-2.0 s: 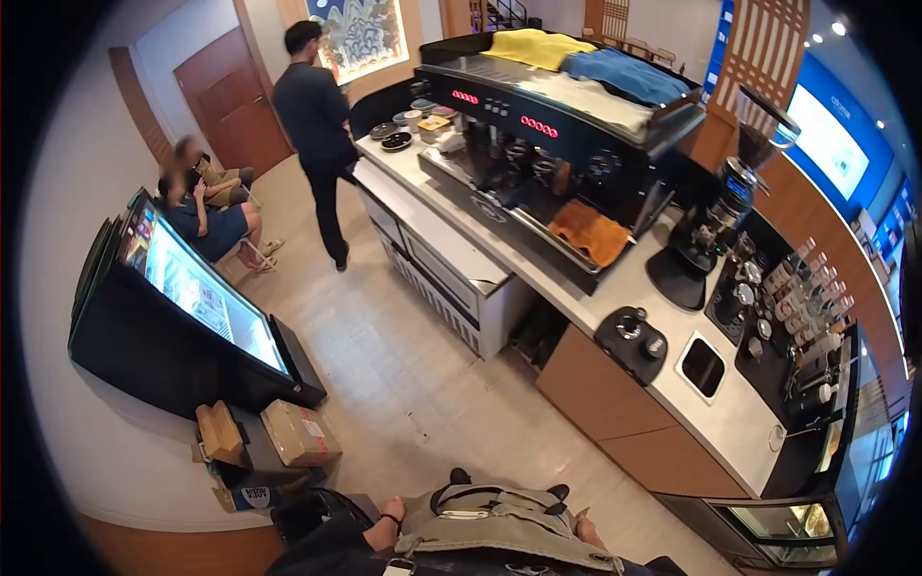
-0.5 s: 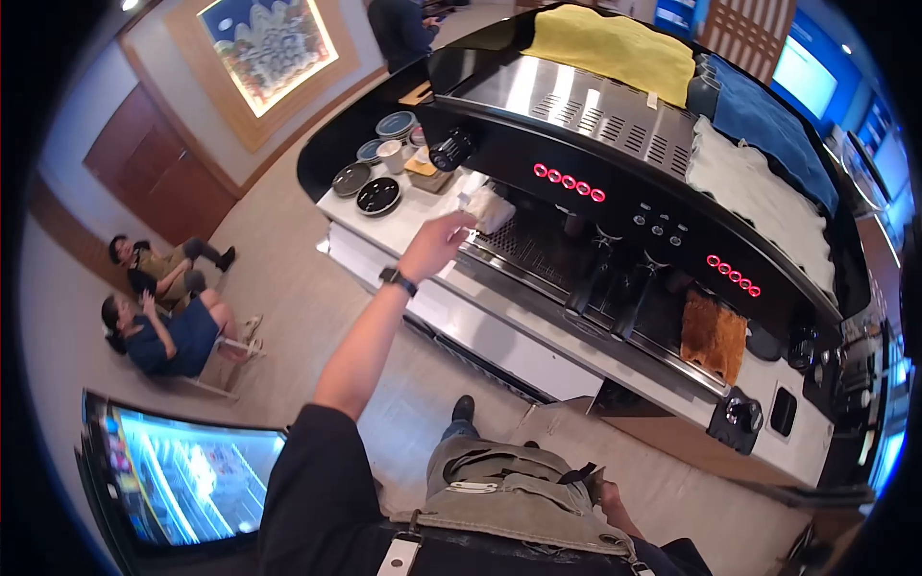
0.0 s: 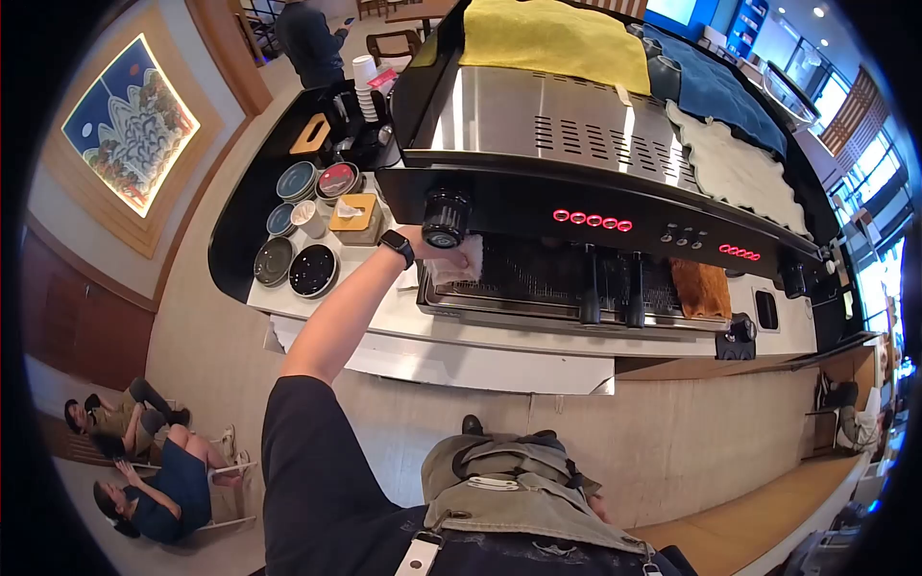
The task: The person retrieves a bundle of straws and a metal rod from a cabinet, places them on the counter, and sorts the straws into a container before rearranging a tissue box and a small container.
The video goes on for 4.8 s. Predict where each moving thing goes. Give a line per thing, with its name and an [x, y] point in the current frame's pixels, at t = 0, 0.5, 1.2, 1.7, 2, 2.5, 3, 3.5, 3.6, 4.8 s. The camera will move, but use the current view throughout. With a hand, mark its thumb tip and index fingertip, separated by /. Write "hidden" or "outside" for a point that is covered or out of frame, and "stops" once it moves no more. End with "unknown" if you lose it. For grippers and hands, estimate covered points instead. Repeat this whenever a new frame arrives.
left hand: [461, 267]/[463, 238] [467, 248]/[452, 214] [486, 263]/[478, 233] [598, 388]/[598, 373] [740, 416]/[733, 429] [802, 438]/[788, 464] [831, 435]/[819, 442] [788, 414]/[782, 414] [789, 412]/[783, 413] [865, 366]/[863, 357]
right hand: [580, 492]/[579, 491] [570, 475]/[571, 475] [603, 453]/[617, 438] [656, 436]/[654, 429] [743, 452]/[749, 441] [789, 459]/[793, 450] [814, 450]/[813, 448] [831, 454]/[829, 453] [833, 450]/[831, 449] [844, 443]/[842, 443]

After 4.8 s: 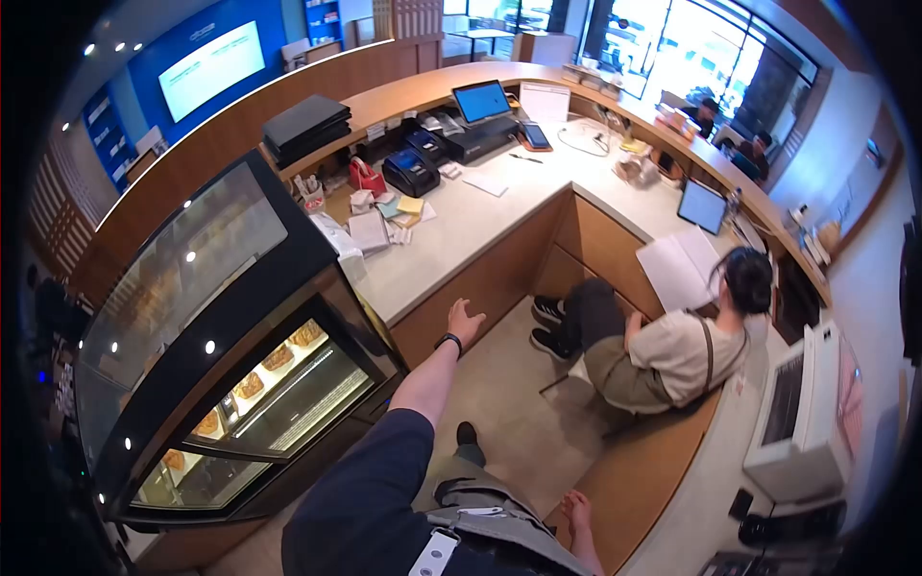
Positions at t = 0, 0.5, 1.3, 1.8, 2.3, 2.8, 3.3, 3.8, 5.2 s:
wooden cabinet door: [439, 320] [439, 320] [458, 344] [440, 401] [432, 401] [423, 403] [425, 399] [425, 397] [432, 403]
left hand: [482, 315]/[466, 301] [488, 299]/[472, 273] [509, 306]/[496, 306] [477, 405]/[475, 387] [468, 414]/[472, 399] stops
right hand: [570, 494]/[569, 490] [576, 441]/[571, 440] [572, 364]/[567, 365] [495, 398]/[490, 399] [444, 322]/[439, 314] [373, 276]/[373, 254] [362, 289]/[358, 271] [368, 294]/[361, 294] [389, 304]/[385, 305]

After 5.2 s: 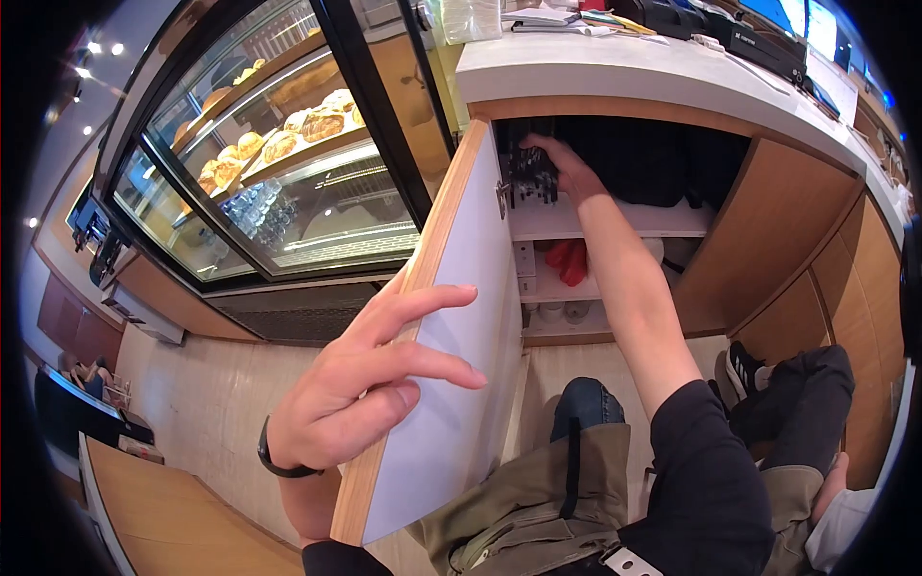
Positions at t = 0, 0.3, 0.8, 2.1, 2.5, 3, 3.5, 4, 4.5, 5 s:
wooden cabinet door: [439, 324] [438, 331] [439, 344] stops
large bundle of wrapped black straws: [532, 167] [552, 171] [603, 226] [551, 350] [560, 368] [559, 370] [558, 372] [553, 392] [557, 388] [559, 385]
left hand: [395, 401]/[465, 384] [395, 399]/[461, 374] outside [588, 365]/[580, 351] [575, 366]/[571, 347] [569, 369]/[574, 341] [569, 380]/[572, 342] [566, 402]/[567, 362] [567, 396]/[569, 359] [569, 388]/[573, 352]
right hand: [522, 141]/[518, 146] [549, 155]/[543, 157] [601, 249]/[592, 242] [570, 414]/[589, 340] [574, 426]/[581, 343] [578, 382]/[577, 339] [594, 307]/[588, 289] [495, 167]/[506, 166] [572, 234]/[564, 220] [605, 405]/[602, 384]

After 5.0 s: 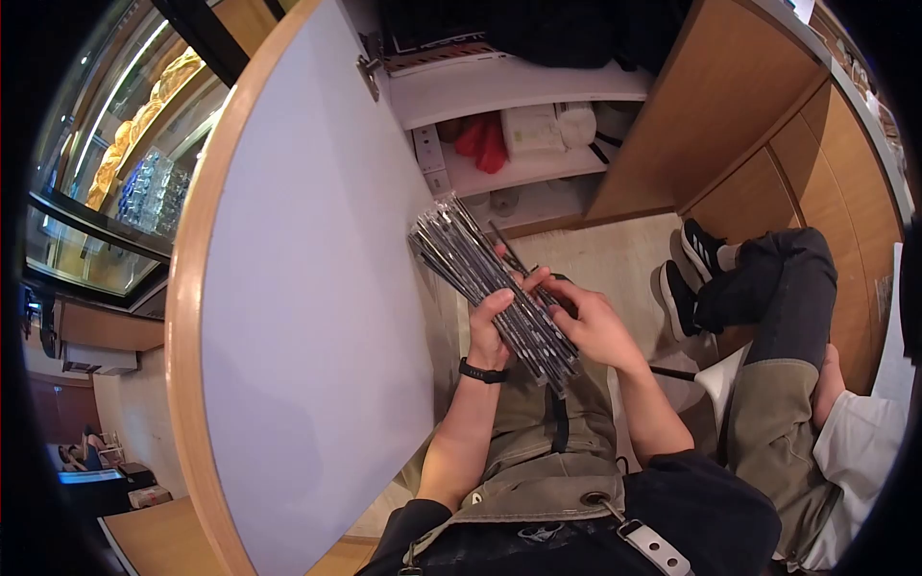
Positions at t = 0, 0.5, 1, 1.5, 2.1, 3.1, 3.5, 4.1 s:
wooden cabinet door: [317, 288] [317, 288] [317, 288] [317, 288] [317, 288] [303, 240] [434, 183] [506, 136]
large bundle of wrapped black straws: [493, 292] [494, 305] [483, 337] [479, 352] [526, 284] hidden hidden hidden
a few wrapped black straws: hidden [531, 267] [531, 267] [533, 284] [557, 157] hidden hidden hidden
left hand: [506, 294]/[503, 247] [504, 309]/[502, 260] [506, 365]/[501, 297] [517, 391]/[501, 318] [568, 353]/[574, 248] unknown
right hand: [556, 308]/[547, 281] [559, 325]/[556, 316] [488, 313]/[485, 304] [491, 326]/[491, 324] [556, 237]/[554, 240] [167, 373]/[226, 297] [544, 236]/[550, 166] [664, 47]/[668, 70]

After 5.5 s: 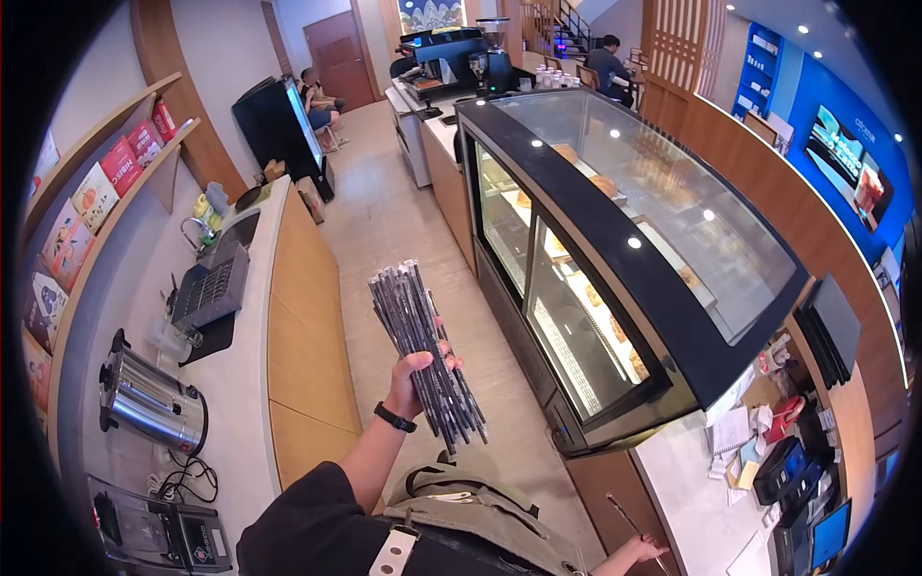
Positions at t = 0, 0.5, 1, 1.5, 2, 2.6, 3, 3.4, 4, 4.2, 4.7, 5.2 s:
wooden cabinet door: [612, 504] [558, 477] hidden hidden hidden hidden hidden hidden hidden hidden hidden hidden
large bundle of wrapped black straws: [425, 353] [333, 304] [302, 255] [316, 188] [315, 147] [328, 108] [337, 95] [347, 83] [381, 67] [390, 65] [402, 63] [405, 65]
a few wrapped black straws: [638, 534] [597, 468] [359, 215] [349, 126] [346, 106] [348, 90] [351, 81] [368, 75] [394, 72] [402, 66] stops
left hand: [425, 357]/[437, 320] [329, 306]/[341, 281] [302, 253]/[313, 240] [316, 183]/[319, 183] [315, 143]/[319, 144] [327, 106]/[331, 106] [337, 92]/[341, 93] [346, 81]/[352, 82] [378, 66]/[387, 67] [388, 64]/[397, 65] [398, 62]/[406, 65] [401, 65]/[405, 66]
right hand: [671, 546]/[654, 546] [612, 458]/[603, 453] [362, 196]/[357, 199] [353, 114]/[349, 116] [349, 98]/[346, 100] [347, 88]/[344, 91] [347, 84]/[345, 88] [364, 78]/[363, 81] [391, 74]/[390, 76] [397, 68]/[396, 70] [405, 65]/[403, 67] [407, 65]/[409, 66]

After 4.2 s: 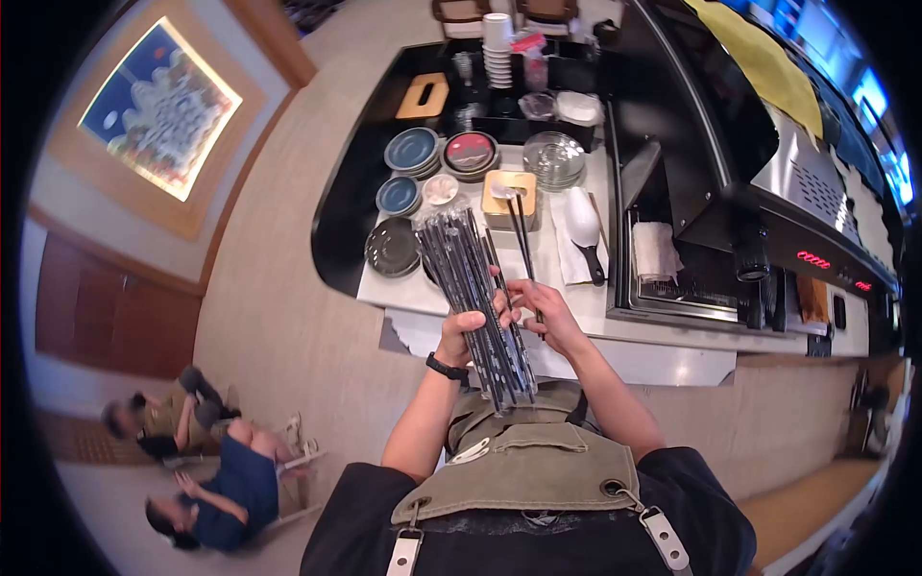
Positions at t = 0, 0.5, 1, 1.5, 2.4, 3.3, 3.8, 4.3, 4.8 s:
large bundle of wrapped black straws: [477, 307] [454, 230] [461, 222] [475, 218] [477, 219] [449, 197] [457, 201] [455, 202] [452, 194]
a few wrapped black straws: [523, 252] [507, 204] [574, 231] [567, 242] [573, 231] [529, 180] [528, 174] [521, 161] [585, 20]
left hand: [478, 320]/[496, 270] [452, 242]/[487, 223] [467, 245]/[476, 230] [482, 249]/[485, 231] [488, 245]/[491, 224] [452, 206]/[484, 178] [459, 217]/[487, 200] [457, 213]/[479, 202] [455, 207]/[474, 199]
right hand: [524, 282]/[506, 288] [490, 228]/[482, 241] [550, 227]/[556, 226] [542, 239]/[547, 242] [543, 242]/[545, 250] [501, 190]/[490, 202] [494, 191]/[490, 196] [496, 175]/[504, 180] [564, 23]/[575, 29]

